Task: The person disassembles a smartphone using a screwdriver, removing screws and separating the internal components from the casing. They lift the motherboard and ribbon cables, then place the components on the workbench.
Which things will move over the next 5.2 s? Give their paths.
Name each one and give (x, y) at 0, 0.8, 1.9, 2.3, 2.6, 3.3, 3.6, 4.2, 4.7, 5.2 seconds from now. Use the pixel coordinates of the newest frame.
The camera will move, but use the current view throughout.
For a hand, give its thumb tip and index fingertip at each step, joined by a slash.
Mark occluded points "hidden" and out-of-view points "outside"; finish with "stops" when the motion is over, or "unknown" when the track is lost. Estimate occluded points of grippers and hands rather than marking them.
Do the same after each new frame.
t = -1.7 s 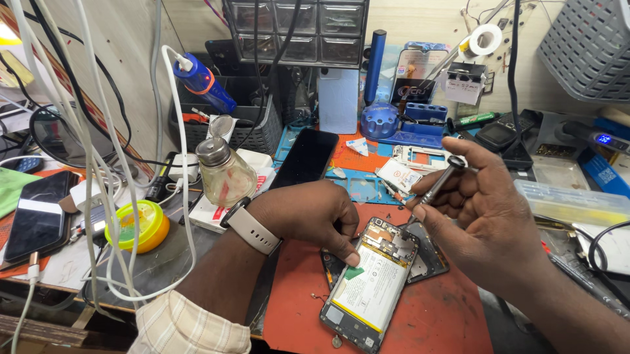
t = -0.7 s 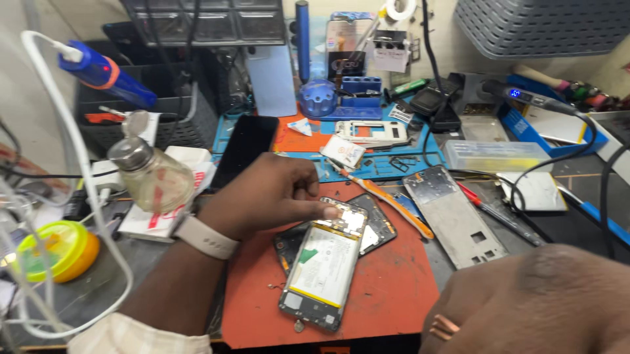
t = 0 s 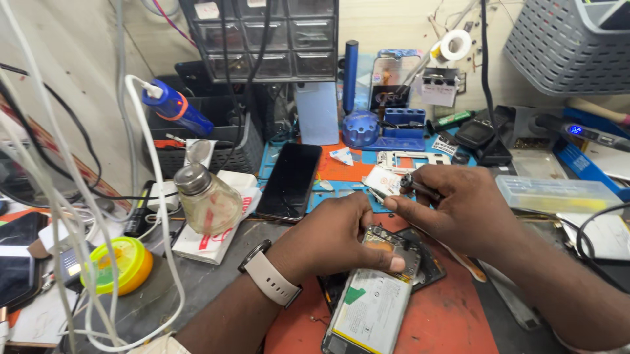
silver precision screwdriver: (417, 188) (427, 189) hidden hidden hidden hidden hidden (433, 200) stops
phone chassis with orange ribbon cables: (372, 297) (366, 212) (375, 234) (376, 235) (375, 241) (362, 187) (368, 191) (386, 194) (367, 185) (384, 189)
white phone battery with yellow edges: (370, 310) (370, 221) (379, 244) (379, 246) (380, 250) (374, 206) (378, 204) hidden hidden hidden
phone motherboard with copper shield: (392, 250) (362, 165) (388, 185) (390, 188) (393, 193) (357, 160) (363, 167) (366, 163) (369, 160) hidden
left hand: (395, 274)/(359, 235) (382, 216)/(398, 196) (354, 192)/(402, 226) (367, 197)/(398, 234) (372, 205)/(401, 229) (349, 191)/(370, 158) (366, 197)/(378, 160) (390, 211)/(392, 162) (369, 192)/(383, 160) (393, 207)/(392, 159)
right hand: (393, 207)/(425, 203) (396, 199)/(392, 202) (398, 220)/(407, 205) (399, 219)/(406, 210) (401, 225)/(413, 217) (366, 280)/(366, 219) (370, 283)/(372, 244) (388, 252)/(377, 249) (374, 258)/(373, 233) (377, 249)/(369, 239)

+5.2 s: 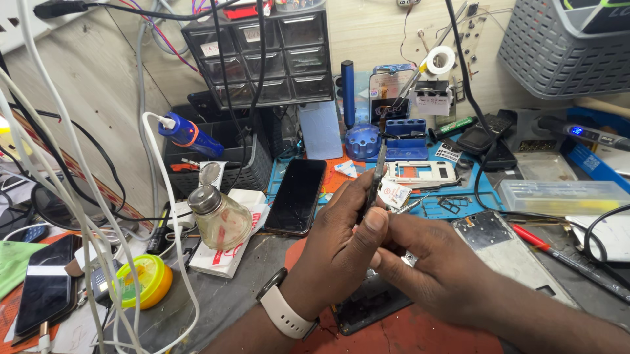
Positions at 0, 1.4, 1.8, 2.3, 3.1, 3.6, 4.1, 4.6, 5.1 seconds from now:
phone chassis with orange ribbon cables: (374, 197) (311, 188) (333, 199) (361, 222) (363, 230) (371, 241) (365, 243) (366, 241) (373, 238)
white phone battery with yellow edges: hidden (383, 253) (381, 274) (412, 284) stops
phone motherboard with copper shield: hidden (299, 142) (331, 152) (373, 180) (378, 185) (391, 197) (382, 198) (380, 190) (388, 191)
left hand: (379, 214)/(383, 167) (264, 151)/(336, 150) (295, 155)/(364, 165) (340, 185)/(397, 200) (339, 184)/(393, 192) (354, 192)/(403, 216) stops
right hand: (375, 255)/(368, 246) (392, 233)/(406, 246) (385, 246)/(397, 239) (401, 218)/(409, 201) (404, 216)/(411, 175) (391, 229)/(410, 174) (390, 226)/(402, 181) (394, 232)/(390, 205) (390, 216)/(410, 167)

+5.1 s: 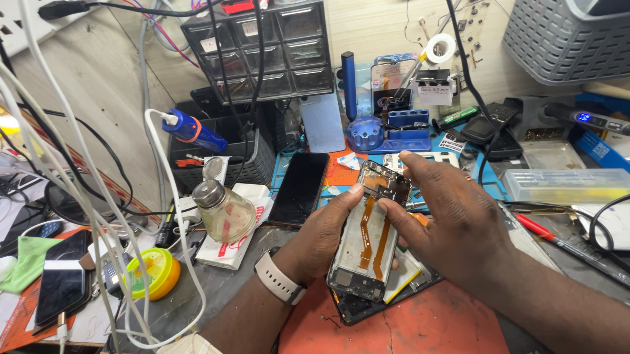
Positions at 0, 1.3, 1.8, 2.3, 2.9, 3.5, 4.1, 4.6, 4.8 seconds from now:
phone chassis with orange ribbon cables: (369, 231) (364, 232) (377, 235) (381, 237) (388, 243) (389, 243) (391, 242) (371, 226) (366, 218)
phone motherboard with copper shield: (383, 184) (379, 186) (392, 185) (395, 186) (393, 187) (395, 187) (394, 185) (385, 179) (377, 172)
left hand: (353, 185)/(396, 206) (351, 183)/(398, 210) (369, 198)/(403, 218) (372, 205)/(399, 224) (382, 217)/(401, 181) (382, 217)/(402, 189) (385, 214)/(402, 194) (346, 182)/(401, 197) (340, 176)/(398, 189)
right hand: (385, 208)/(404, 159) (395, 207)/(402, 190) (393, 212)/(398, 205) (394, 215)/(407, 213) (397, 210)/(399, 194) (396, 212)/(401, 195) (395, 211)/(400, 193) (435, 176)/(425, 161) (408, 197)/(413, 186)

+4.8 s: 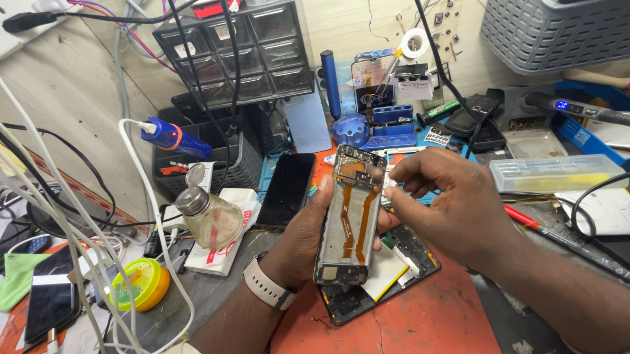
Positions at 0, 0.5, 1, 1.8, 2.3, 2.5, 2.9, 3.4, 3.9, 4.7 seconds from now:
phone chassis with orange ribbon cables: (350, 216) (353, 222) (352, 220) (354, 224) (347, 217) (343, 217) (353, 244) (358, 263) stops
phone motherboard with copper shield: (359, 169) (366, 176) (363, 174) (370, 181) (362, 176) (374, 160) (389, 179) (372, 209) (358, 181) (361, 183)
left hand: (323, 176)/(381, 186) (333, 186)/(381, 204) (329, 182)/(380, 197) (335, 186)/(388, 199) (325, 176)/(375, 194) (323, 177)/(371, 192) (353, 217)/(353, 182) (352, 198)/(358, 181) (342, 191)/(336, 190) (338, 193)/(344, 197)
right hand: (391, 194)/(396, 182) (385, 205)/(393, 199) (384, 199)/(397, 179) (389, 185)/(397, 176) (393, 189)/(392, 160) (401, 173)/(399, 154) (411, 176)/(406, 170) (399, 204)/(381, 198) (388, 185)/(383, 167) (392, 184)/(387, 167)

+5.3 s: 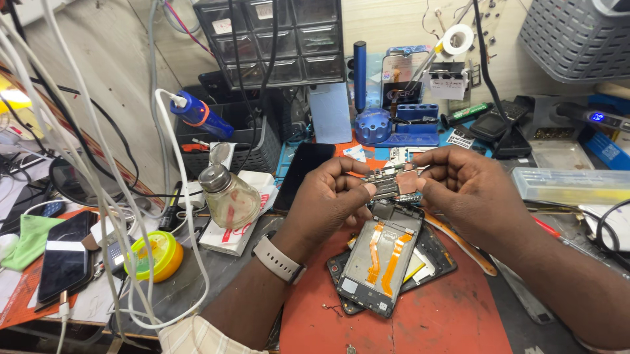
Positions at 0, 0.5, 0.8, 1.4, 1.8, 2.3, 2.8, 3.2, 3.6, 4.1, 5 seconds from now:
silver precision screwdriver: (412, 199) (412, 199) (412, 199) (412, 199) (412, 199) (412, 199) (412, 199) (412, 199) (402, 200) (434, 165) (396, 197)
phone chassis with orange ribbon cables: (381, 259) (381, 259) (381, 259) (379, 253) (379, 212) (369, 169) (368, 168) (349, 162) (338, 163) (367, 195) (372, 218)
phone motherboard with copper shield: (394, 184) (335, 221) (339, 225) (339, 225) (339, 225) (339, 225) (339, 225) (339, 225) (339, 225) hidden hidden
left hand: (368, 191)/(367, 180) (336, 187)/(341, 192) (346, 198)/(350, 190) (375, 225)/(366, 195) (356, 183)/(359, 164) (363, 185)/(358, 155) (369, 189)/(370, 157) (337, 160)/(351, 146) (324, 161)/(339, 146) (355, 195)/(363, 174) (365, 226)/(354, 182)
right hand: (418, 184)/(415, 169) (413, 191)/(413, 172) (413, 193)/(412, 175) (407, 194)/(409, 186) (418, 171)/(423, 169) (402, 196)/(395, 188) (399, 192)/(399, 185) (415, 175)/(429, 180) (416, 194)/(425, 181) (432, 175)/(436, 155) (396, 221)/(387, 161)

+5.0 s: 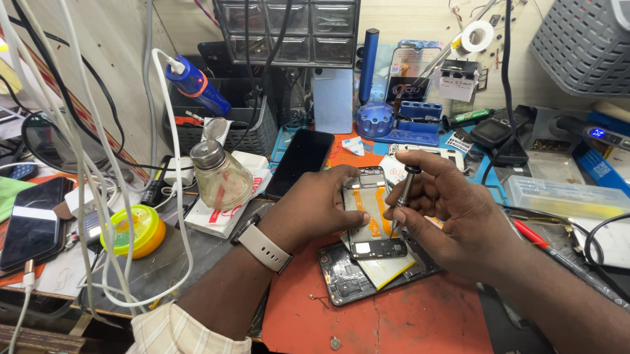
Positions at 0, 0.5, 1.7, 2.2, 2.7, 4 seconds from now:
silver precision screwdriver: (404, 195) (397, 209) (392, 206) (395, 203) (410, 190) (398, 220)
left hand: (363, 221)/(355, 175) (364, 221)/(361, 180) (372, 233)/(372, 223) (370, 234)/(372, 222) (377, 242)/(373, 226) (358, 268)/(369, 241)
right hand: (399, 219)/(398, 156) (403, 219)/(391, 172) (400, 218)/(386, 159) (399, 218)/(391, 153) (409, 212)/(422, 135) (410, 224)/(392, 196)

